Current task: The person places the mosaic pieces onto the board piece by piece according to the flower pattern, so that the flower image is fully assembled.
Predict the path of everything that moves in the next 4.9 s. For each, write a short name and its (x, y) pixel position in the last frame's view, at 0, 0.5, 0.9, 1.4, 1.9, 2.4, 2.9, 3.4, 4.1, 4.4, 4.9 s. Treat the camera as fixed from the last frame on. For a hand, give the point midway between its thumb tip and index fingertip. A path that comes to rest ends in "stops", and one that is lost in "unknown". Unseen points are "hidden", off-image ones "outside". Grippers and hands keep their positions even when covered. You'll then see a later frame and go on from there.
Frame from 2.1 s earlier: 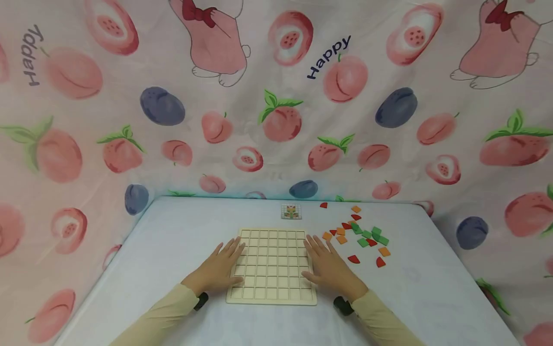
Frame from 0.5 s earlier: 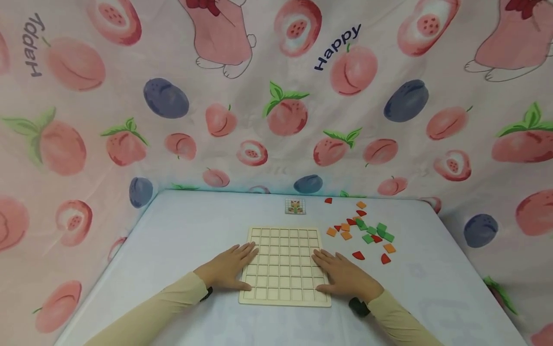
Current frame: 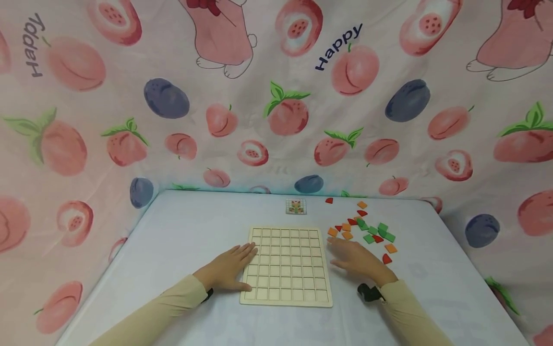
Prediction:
red triangle piece: (339, 228) (339, 228) (339, 228) (339, 228) (338, 228) (338, 228) (339, 227) (332, 220) (303, 227) (294, 232) (287, 238)
right hand: (330, 250) (343, 227) (345, 226) (339, 225) (340, 225) (339, 228) (339, 230) (332, 223) (304, 229) (295, 234) (287, 239)

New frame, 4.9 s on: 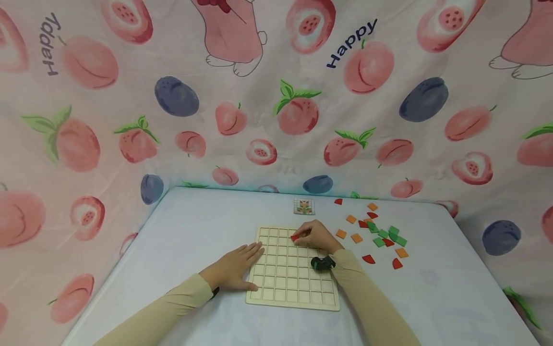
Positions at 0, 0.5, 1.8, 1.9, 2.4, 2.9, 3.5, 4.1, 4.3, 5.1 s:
right hand: (295, 239) (294, 241) (297, 237) (298, 236) (311, 230) (339, 225) (370, 232) (384, 234) (384, 238) (368, 258)

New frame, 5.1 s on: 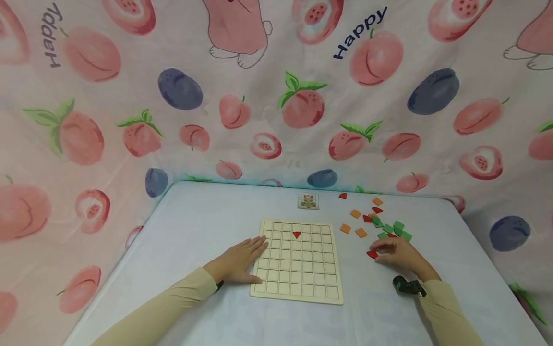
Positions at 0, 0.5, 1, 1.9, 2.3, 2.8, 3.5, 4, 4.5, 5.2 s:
red quarter-circle piece: (372, 254) (371, 253) (370, 251) (371, 255) (370, 254) (357, 246) (324, 235) (309, 234) stops
right hand: (372, 253) (373, 254) (368, 252) (372, 254) (372, 254) (359, 246) (326, 234) (312, 234) stops

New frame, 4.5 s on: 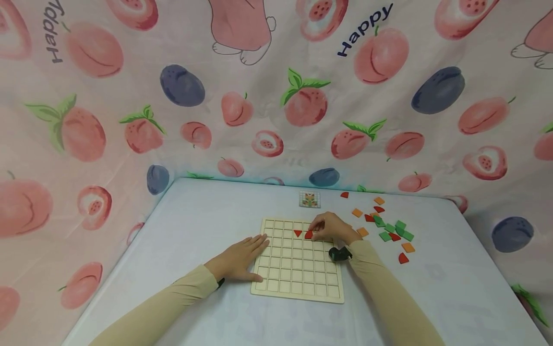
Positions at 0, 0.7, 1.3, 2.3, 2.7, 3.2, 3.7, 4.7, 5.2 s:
red quarter-circle piece: (404, 259) (404, 259) (404, 259) (404, 259) (404, 259) (403, 258) (402, 257) (393, 252) (389, 251)
right hand: (311, 235) (311, 235) (312, 235) (371, 229) (393, 243) (400, 258) (400, 259) (398, 257) (390, 253)

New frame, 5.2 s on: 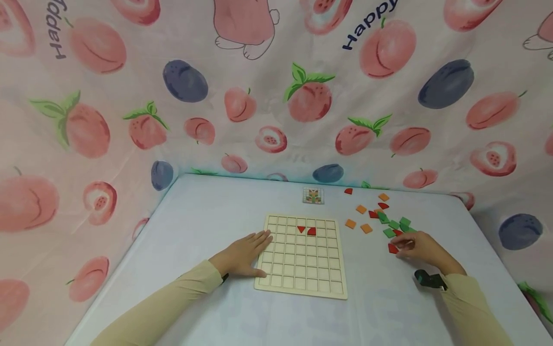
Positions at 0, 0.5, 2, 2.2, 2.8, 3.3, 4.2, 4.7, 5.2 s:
red quarter-circle piece: (393, 248) (394, 251) (375, 242) (374, 243) (371, 239) (342, 226) (295, 225) (291, 229) (290, 229)
right hand: (394, 251) (393, 253) (375, 243) (375, 242) (371, 239) (343, 227) (296, 225) (292, 229) (292, 229)

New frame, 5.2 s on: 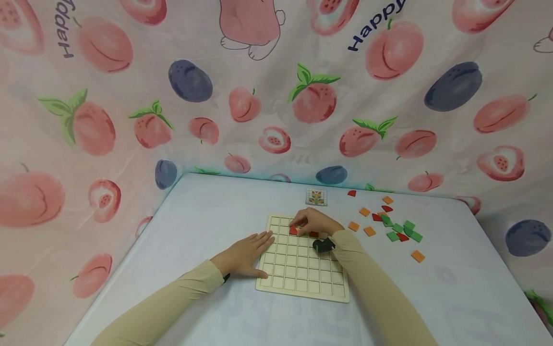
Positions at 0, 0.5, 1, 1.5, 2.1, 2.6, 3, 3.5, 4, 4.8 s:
orange square piece: (370, 232) (370, 232) (370, 232) (370, 232) (370, 232) (370, 232) (370, 232) (368, 231) (368, 232) (342, 232)
right hand: (294, 230) (294, 230) (296, 228) (310, 221) (355, 216) (368, 224) (369, 229) (369, 231) (370, 232) (343, 233)

